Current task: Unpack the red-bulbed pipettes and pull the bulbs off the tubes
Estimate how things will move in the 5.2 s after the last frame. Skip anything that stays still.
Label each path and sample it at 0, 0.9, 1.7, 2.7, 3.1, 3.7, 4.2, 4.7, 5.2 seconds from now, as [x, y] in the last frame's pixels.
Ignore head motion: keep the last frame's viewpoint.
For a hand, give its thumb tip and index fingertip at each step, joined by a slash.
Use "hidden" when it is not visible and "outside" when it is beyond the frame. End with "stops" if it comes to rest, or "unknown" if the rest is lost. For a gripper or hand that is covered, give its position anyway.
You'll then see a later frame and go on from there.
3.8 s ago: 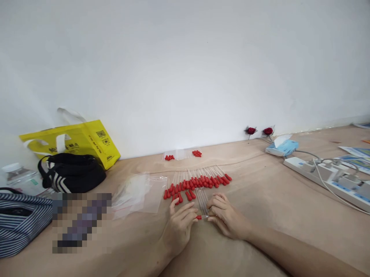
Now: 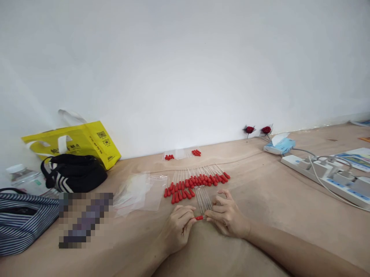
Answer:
red pipette bulb: [199, 218] [162, 197] hidden hidden hidden hidden hidden hidden hidden
clear pipette tube: [208, 218] [214, 197] hidden hidden hidden hidden hidden hidden hidden
red pipette bulb: hidden hidden [171, 186] [198, 209] [199, 212] [183, 201] [174, 197] hidden hidden
clear pipette tube: hidden hidden [174, 177] [208, 208] [207, 212] [214, 200] [214, 197] hidden hidden
left hand: [193, 219]/[197, 224] [169, 195]/[167, 195] [173, 184]/[169, 189] [197, 211]/[199, 204] [197, 212]/[201, 213] [180, 202]/[184, 197] [181, 196]/[179, 196] [163, 194]/[163, 192] [162, 191]/[161, 193]
right hand: [209, 217]/[206, 219] [220, 197]/[212, 194] [209, 203]/[209, 203] [208, 209]/[205, 209] [209, 211]/[207, 214] [217, 199]/[212, 198] [221, 194]/[216, 194] [214, 198]/[209, 196] [215, 193]/[212, 192]

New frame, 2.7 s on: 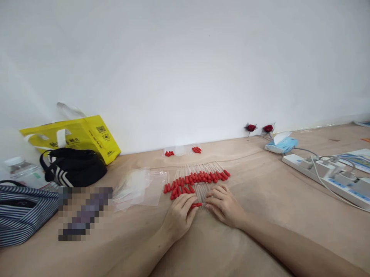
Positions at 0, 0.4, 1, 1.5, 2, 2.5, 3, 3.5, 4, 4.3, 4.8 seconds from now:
red pipette bulb: [197, 205] [198, 208] [182, 197] [173, 193] hidden hidden hidden hidden hidden hidden hidden
clear pipette tube: [207, 205] [206, 208] [213, 197] [213, 194] hidden hidden hidden hidden hidden hidden hidden
red pipette bulb: hidden hidden hidden hidden [166, 187] [162, 184] [198, 205] [198, 209] [187, 203] [164, 188] [163, 195]
clear pipette tube: hidden hidden hidden hidden hidden [168, 177] [208, 201] [208, 208] [214, 203] [211, 191] [210, 195]
left hand: [196, 207]/[198, 200] [196, 208]/[200, 209] [179, 198]/[183, 193] [180, 192]/[178, 192] [162, 189]/[162, 188] [161, 187]/[160, 188] [193, 208]/[195, 207] [197, 210]/[201, 209] [188, 206]/[192, 209] [168, 192]/[168, 186] [168, 192]/[165, 194]
right hand: [207, 205]/[204, 205] [208, 207]/[206, 210] [216, 196]/[211, 195] [220, 191]/[215, 191] [213, 195]/[208, 193] [214, 190]/[211, 189] [209, 203]/[205, 196] [208, 209]/[206, 210] [213, 204]/[211, 207] [215, 193]/[207, 188] [212, 190]/[210, 192]

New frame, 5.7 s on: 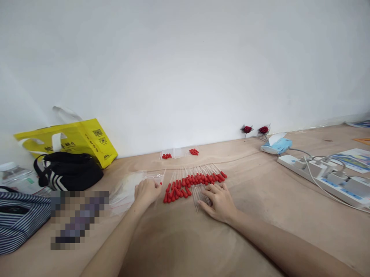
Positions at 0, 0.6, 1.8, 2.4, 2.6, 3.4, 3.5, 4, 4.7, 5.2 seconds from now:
red pipette bulb: [160, 184] [193, 207] [194, 214] [168, 191] [158, 191] hidden hidden hidden hidden hidden
clear pipette tube: [164, 176] [203, 206] [203, 215] [212, 193] [206, 195] hidden hidden hidden hidden hidden
red pipette bulb: hidden hidden hidden hidden hidden [171, 185] [172, 186] [185, 205] [195, 212] [178, 208]
clear pipette tube: hidden hidden hidden hidden hidden [174, 175] [174, 175] [200, 203] [204, 212] [208, 206]
left hand: [160, 185]/[158, 191] [190, 210]/[191, 212] [191, 214]/[196, 217] [167, 196]/[170, 190] [159, 194]/[159, 189] [170, 184]/[166, 191] [170, 184]/[166, 190] [183, 206]/[183, 209] [196, 214]/[195, 216] [178, 208]/[180, 211]
right hand: [201, 200]/[202, 195] [205, 209]/[201, 204] [205, 214]/[204, 215] [217, 194]/[209, 190] [210, 192]/[205, 192] [198, 202]/[198, 196] [204, 198]/[203, 195] [212, 206]/[210, 188] [204, 213]/[199, 211] [211, 206]/[204, 204]

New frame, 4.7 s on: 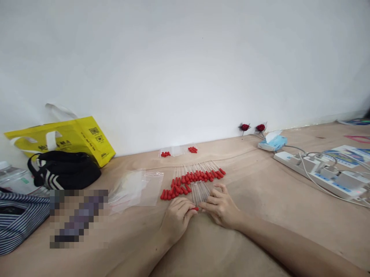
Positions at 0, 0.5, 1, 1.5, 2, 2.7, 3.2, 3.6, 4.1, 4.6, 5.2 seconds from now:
red pipette bulb: [195, 209] [178, 205] [161, 189] hidden hidden hidden hidden hidden hidden hidden hidden
clear pipette tube: [204, 209] [208, 202] [213, 190] hidden hidden hidden hidden hidden hidden hidden hidden
red pipette bulb: hidden hidden hidden hidden [172, 183] [191, 204] [194, 208] [195, 210] [194, 211] [174, 194] [160, 191]
clear pipette tube: hidden hidden hidden hidden [174, 172] [202, 201] [204, 208] [204, 210] [203, 210] [212, 187] [209, 193]
left hand: [196, 211]/[195, 212] [178, 205]/[180, 208] [165, 185]/[163, 184] [173, 179]/[170, 184] [172, 178]/[169, 185] [190, 206]/[190, 209] [194, 208]/[195, 209] [192, 209]/[193, 215] [191, 209]/[194, 215] [172, 197]/[175, 195] [165, 188]/[164, 187]
right hand: [204, 209]/[199, 207] [211, 203]/[204, 201] [218, 189]/[214, 188] [209, 192]/[207, 193] [209, 192]/[208, 194] [205, 205]/[201, 192] [204, 207]/[200, 206] [204, 209]/[203, 209] [205, 210]/[204, 210] [216, 189]/[210, 186] [212, 191]/[210, 188]

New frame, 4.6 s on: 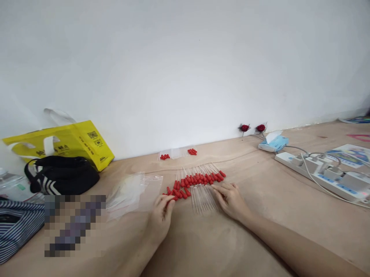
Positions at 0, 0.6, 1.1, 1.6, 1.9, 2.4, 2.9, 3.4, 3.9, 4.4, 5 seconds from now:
red pipette bulb: [173, 199] [160, 196] hidden hidden hidden hidden hidden hidden hidden hidden hidden
red pipette bulb: hidden hidden hidden [172, 179] [173, 191] [192, 209] [195, 214] [181, 207] [161, 188] [155, 192] hidden
clear pipette tube: hidden hidden hidden [173, 169] [182, 182] [203, 207] [204, 214] [214, 205] [213, 193] [208, 198] hidden
left hand: [172, 202]/[174, 199] [164, 192]/[163, 191] [171, 184]/[170, 187] [173, 173]/[171, 175] [176, 188]/[177, 191] [191, 211]/[192, 208] [194, 215]/[192, 219] [182, 208]/[184, 213] [161, 191]/[162, 185] [161, 190]/[161, 189] [176, 183]/[175, 186]
right hand: [216, 192]/[210, 190] [213, 194]/[210, 191] [213, 192]/[212, 192] [218, 187]/[214, 188] [216, 191]/[216, 176] [204, 209]/[200, 205] [206, 214]/[203, 213] [214, 205]/[213, 208] [215, 190]/[211, 191] [208, 198]/[206, 193] [209, 197]/[209, 193]

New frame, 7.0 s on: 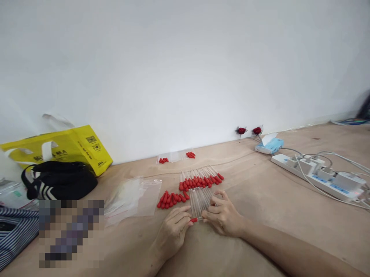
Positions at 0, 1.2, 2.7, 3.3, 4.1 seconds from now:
clear pipette tube: [203, 219] [207, 217] [208, 200] hidden hidden
red pipette bulb: hidden hidden [182, 186] [190, 217] [192, 219]
clear pipette tube: hidden hidden [182, 176] [201, 215] [202, 217]
left hand: [190, 220]/[194, 224] [186, 220]/[191, 223] [179, 185]/[177, 191] [184, 219]/[188, 219] [190, 218]/[194, 221]
right hand: [205, 218]/[205, 218] [210, 215]/[212, 221] [209, 197]/[209, 193] [204, 215]/[200, 206] [206, 217]/[203, 217]

